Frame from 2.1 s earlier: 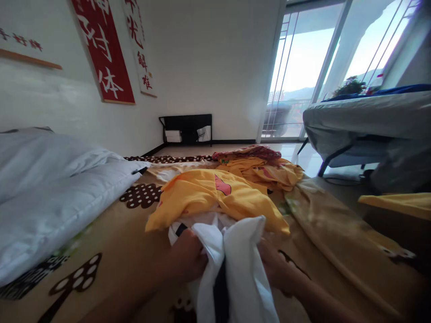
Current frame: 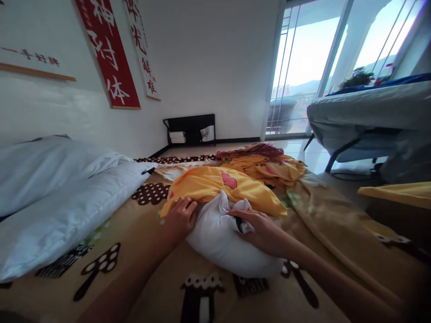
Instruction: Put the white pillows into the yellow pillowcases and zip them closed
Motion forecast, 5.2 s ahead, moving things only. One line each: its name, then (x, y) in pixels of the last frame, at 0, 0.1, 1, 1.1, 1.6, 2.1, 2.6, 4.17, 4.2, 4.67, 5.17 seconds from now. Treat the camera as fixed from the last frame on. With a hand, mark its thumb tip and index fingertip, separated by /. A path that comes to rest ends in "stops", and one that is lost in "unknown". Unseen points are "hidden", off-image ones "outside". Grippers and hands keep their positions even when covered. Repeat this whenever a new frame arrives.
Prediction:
white pillow with navy stripe: (226, 238) (223, 239) (224, 245) (224, 244) (244, 214) (248, 221) (219, 229) hidden hidden (228, 230) (198, 247)
yellow pillowcase with rabbit print: (221, 187) (220, 186) (221, 186) (220, 186) (213, 175) (203, 176) (218, 179) (220, 187) (220, 186) (217, 187) (209, 189)
left hand: (194, 210)/(197, 207) (192, 208)/(195, 199) (196, 204)/(196, 186) (192, 197)/(191, 186) (184, 195)/(186, 190) (203, 201)/(203, 203) (194, 187)/(192, 188) (219, 230)/(217, 233) (218, 227)/(218, 227) (198, 214)/(200, 209) (189, 199)/(193, 191)
right hand: (241, 233)/(225, 212) (241, 235)/(224, 215) (257, 253)/(219, 236) (258, 248)/(222, 231) (272, 204)/(265, 194) (278, 224)/(262, 205) (227, 223)/(201, 210) unknown

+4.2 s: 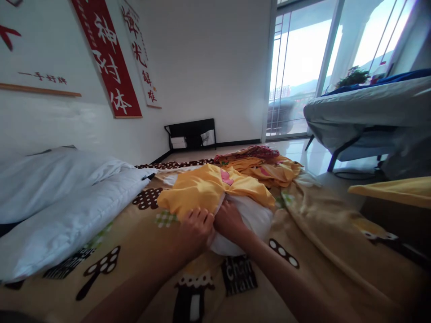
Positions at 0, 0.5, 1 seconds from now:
white pillow with navy stripe: hidden (218, 230) (189, 246)
yellow pillowcase with rabbit print: (210, 188) (209, 189) (200, 191)
left hand: (209, 227)/(209, 227) (192, 216)/(194, 210) (182, 201)/(185, 194)

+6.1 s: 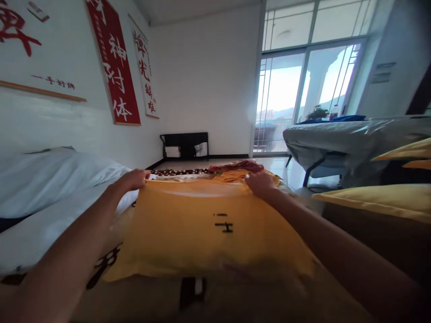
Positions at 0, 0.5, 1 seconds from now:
white pillow with navy stripe: (199, 189) (200, 195) (206, 218)
yellow pillowcase with rabbit print: (209, 229) (213, 234) (201, 246)
left hand: (144, 180)/(148, 179) (148, 190)/(153, 189) (169, 219)/(176, 215)
right hand: (252, 179)/(249, 179) (257, 173)/(259, 170) (241, 221)/(239, 210)

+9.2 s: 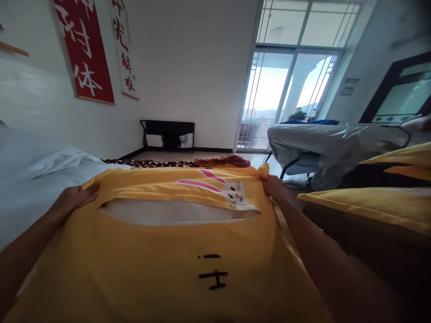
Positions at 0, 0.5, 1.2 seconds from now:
white pillow with navy stripe: (178, 213) (164, 201) (141, 211)
yellow pillowcase with rabbit print: (182, 247) (171, 237) (168, 248)
right hand: (264, 178)/(263, 180) (205, 214)/(200, 202) (260, 250)/(258, 242)

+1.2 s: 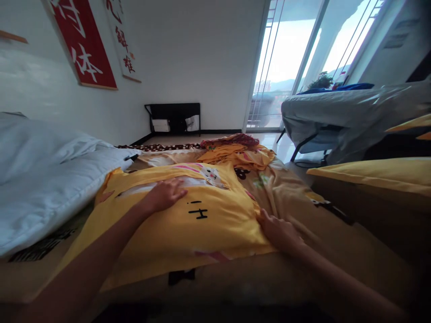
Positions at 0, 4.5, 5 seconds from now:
white pillow with navy stripe: (152, 187) hidden (174, 187)
yellow pillowcase with rabbit print: (178, 217) (186, 212) (198, 224)
right hand: (263, 219)/(262, 213) (273, 228)/(260, 229) (272, 217)/(284, 230)

